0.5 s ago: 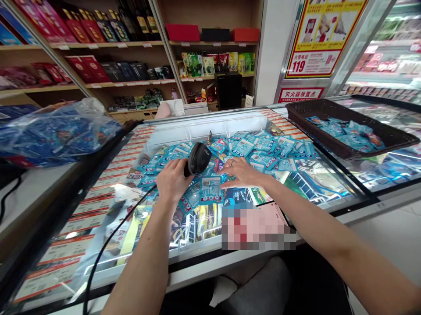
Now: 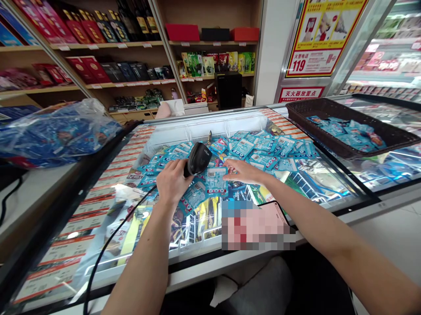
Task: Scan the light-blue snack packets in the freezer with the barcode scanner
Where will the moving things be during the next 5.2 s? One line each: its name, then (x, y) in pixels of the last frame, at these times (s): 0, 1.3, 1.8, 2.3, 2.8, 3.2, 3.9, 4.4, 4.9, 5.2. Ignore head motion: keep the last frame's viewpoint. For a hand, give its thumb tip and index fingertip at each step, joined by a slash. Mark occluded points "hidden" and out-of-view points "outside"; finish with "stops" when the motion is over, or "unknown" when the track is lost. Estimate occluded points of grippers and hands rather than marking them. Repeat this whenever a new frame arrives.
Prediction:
black corded barcode scanner: (199, 158) (212, 168) (213, 169) (210, 168) (208, 168) (199, 181) (199, 193) (197, 194) (190, 189) (191, 190)
light-blue snack packet: (216, 180) (231, 157) (231, 156) (235, 154) (244, 151) (242, 156) hidden hidden hidden hidden
left hand: (191, 172)/(189, 163) (201, 177)/(204, 169) (201, 178)/(204, 170) (198, 176)/(201, 169) (197, 177)/(199, 170) (187, 193)/(190, 183) (186, 207)/(189, 192) (181, 209)/(186, 193) (178, 205)/(179, 191) (178, 207)/(181, 192)
right hand: (223, 179)/(222, 171) (240, 152)/(235, 143) (240, 152)/(235, 143) (244, 149)/(240, 137) (251, 147)/(247, 136) (244, 155)/(246, 145) (244, 167)/(238, 159) (223, 177)/(212, 167) (223, 175)/(221, 171) (216, 172)/(212, 160)

